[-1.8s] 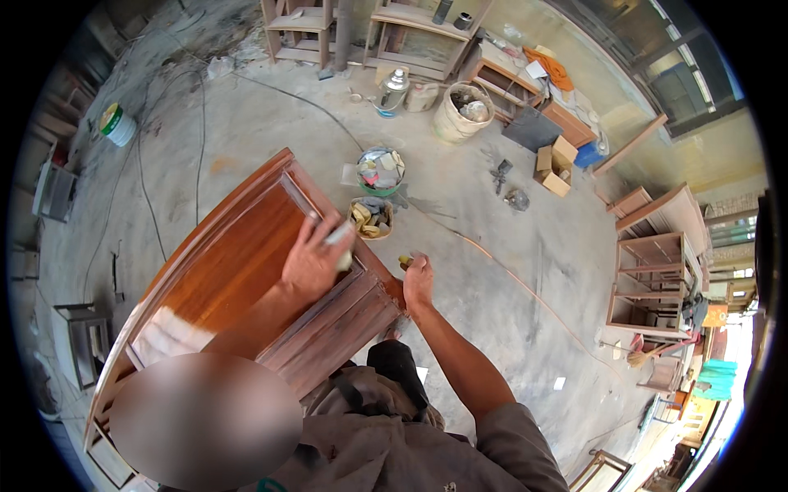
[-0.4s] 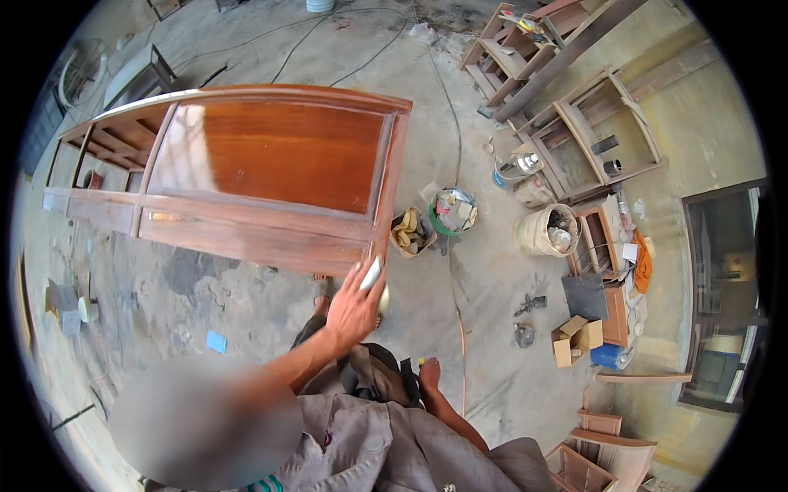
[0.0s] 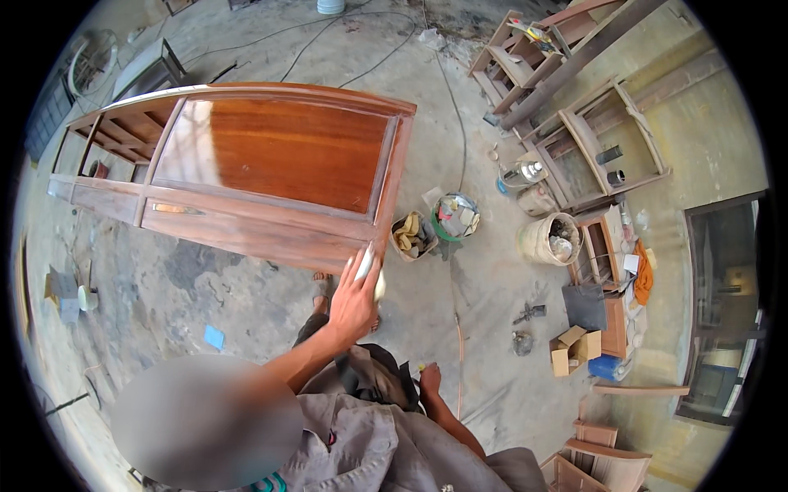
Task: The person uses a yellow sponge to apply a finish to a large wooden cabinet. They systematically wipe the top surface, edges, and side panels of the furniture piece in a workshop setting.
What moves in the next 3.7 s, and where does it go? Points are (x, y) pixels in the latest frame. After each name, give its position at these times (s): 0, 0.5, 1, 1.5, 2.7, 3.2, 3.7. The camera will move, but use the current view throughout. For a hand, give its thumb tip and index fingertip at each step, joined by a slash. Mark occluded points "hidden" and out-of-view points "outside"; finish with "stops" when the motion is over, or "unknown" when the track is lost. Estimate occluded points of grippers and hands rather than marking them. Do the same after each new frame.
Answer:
pale yellow sanding sponge: (372, 276) (367, 266) (377, 240) (382, 216) (379, 240) (331, 244) (353, 131)
left hand: (375, 302)/(377, 262) (366, 294)/(369, 255) (373, 263)/(381, 230) (380, 230)/(387, 197) (378, 245)/(384, 213) (331, 251)/(340, 216) (348, 142)/(373, 127)
right hand: (429, 364)/(423, 367) (429, 360)/(422, 362) (428, 363)/(421, 365) (429, 366)/(426, 367) (442, 335)/(435, 332) (412, 246)/(412, 241) (397, 235)/(416, 229)

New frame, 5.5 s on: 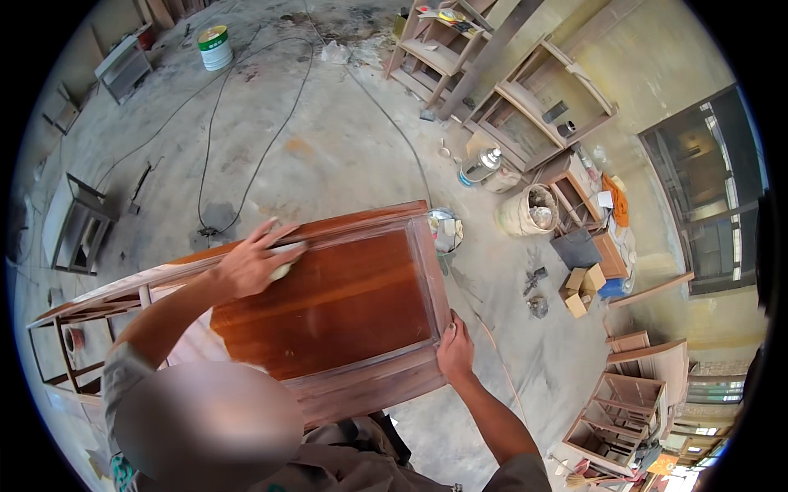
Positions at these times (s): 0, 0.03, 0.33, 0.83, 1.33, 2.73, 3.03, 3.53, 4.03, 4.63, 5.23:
pale yellow sanding sponge: (282, 263) (301, 254) (283, 256) (383, 234) (279, 261) (362, 240) (325, 256) (368, 222) (413, 215) (281, 246) (247, 250)
left hand: (293, 261)/(318, 241) (301, 257)/(327, 237) (297, 262)/(317, 242) (370, 245)/(387, 227) (271, 271)/(299, 250) (347, 252)/(371, 227) (326, 264)/(347, 238) (358, 236)/(376, 210) (400, 230)/(411, 202) (297, 258)/(292, 223) (247, 268)/(233, 242)

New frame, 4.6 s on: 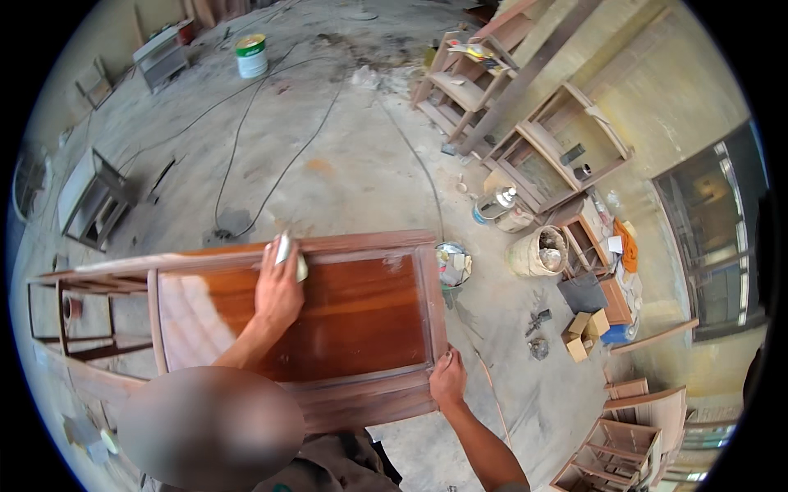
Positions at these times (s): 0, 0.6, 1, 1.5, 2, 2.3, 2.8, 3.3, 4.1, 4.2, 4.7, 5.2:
pale yellow sanding sponge: (293, 258) (260, 257) (219, 264) (184, 272) (185, 269) (197, 274) (250, 269) (388, 247) (286, 262) (197, 274) (360, 282) (401, 269)
left hand: (306, 273)/(306, 239) (257, 274)/(247, 247) (213, 280)/(204, 255) (188, 285)/(183, 258) (206, 279)/(204, 255) (200, 285)/(207, 262) (247, 282)/(260, 258) (370, 262)/(388, 243) (272, 277)/(299, 253) (203, 285)/(222, 260) (361, 293)/(377, 270) (383, 285)/(402, 264)
right hand: (445, 355)/(446, 344) (458, 348)/(460, 341) (464, 347)/(465, 341) (463, 348)/(462, 343) (459, 350)/(456, 350) (459, 351)/(456, 350) (456, 354)/(459, 347) (448, 354)/(449, 346) (447, 356)/(448, 348) stops

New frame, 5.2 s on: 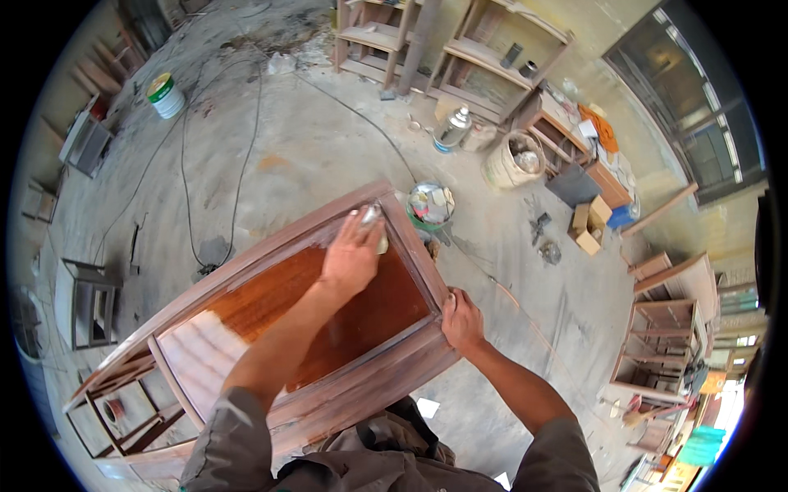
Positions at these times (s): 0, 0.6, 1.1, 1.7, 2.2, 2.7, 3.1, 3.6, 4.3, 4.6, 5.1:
pale yellow sanding sponge: (376, 230) (357, 247) (377, 351) (440, 284) (405, 312) (387, 328) (430, 304) (363, 327) (353, 319) (349, 313) (430, 270)
left hand: (364, 253)/(374, 225) (355, 255)/(361, 233) (358, 351)/(372, 349) (316, 433)/(337, 429) unknown
right hand: (450, 299)/(449, 292) (440, 297)/(443, 288) (412, 347)/(386, 337) (420, 303)/(424, 279) (381, 340)/(392, 316) (379, 350)/(385, 326) (400, 333)/(409, 310) (357, 352)/(360, 327) (352, 339)/(358, 315) (342, 335)/(351, 309) (382, 300)/(393, 276)

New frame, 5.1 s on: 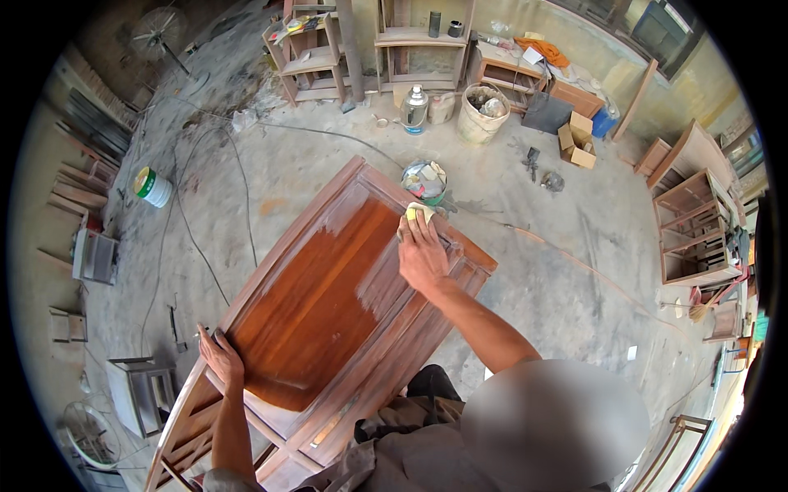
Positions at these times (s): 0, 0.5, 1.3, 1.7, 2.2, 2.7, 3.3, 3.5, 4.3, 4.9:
pale yellow sanding sponge: (419, 216) (355, 283) (402, 202) (373, 221) (342, 242) (341, 222) (314, 248) (303, 263) (285, 289) (349, 233)
right hand: (390, 259)/(391, 235) (362, 303)/(354, 278) (381, 245)/(380, 221) (362, 263)/(358, 240) (348, 260)/(345, 237) (332, 264)/(325, 240) (323, 279)/(315, 257) (303, 301)/(297, 282) (288, 317)/(284, 298) (331, 285)/(336, 274)

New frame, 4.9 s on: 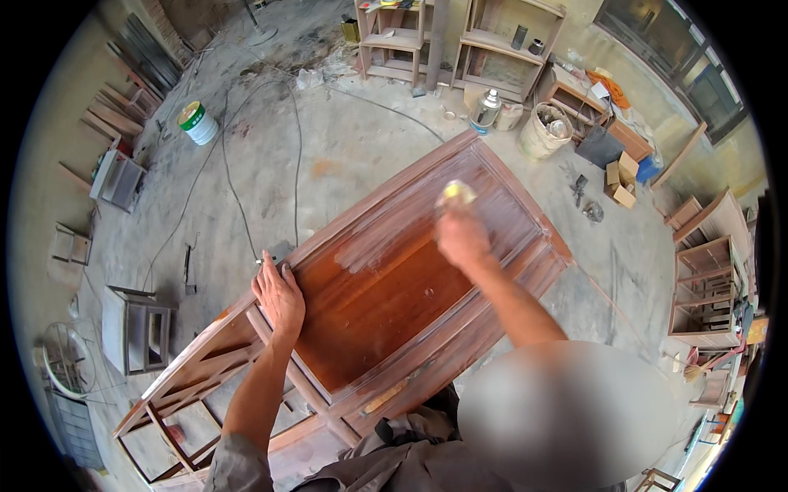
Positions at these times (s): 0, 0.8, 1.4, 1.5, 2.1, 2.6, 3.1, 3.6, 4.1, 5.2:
pale yellow sanding sponge: (456, 196) (452, 218) (455, 233) (469, 232) (442, 264) (473, 259) (414, 325) (504, 255) (446, 284) (496, 240)
right hand: (425, 242)/(429, 233) (436, 264)/(439, 245) (446, 270)/(447, 255) (440, 276)/(443, 260) (432, 298)/(430, 275) (445, 307)/(445, 285) (411, 355)/(401, 330) (484, 282)/(489, 259) (437, 317)/(443, 289) (476, 269)/(484, 248)

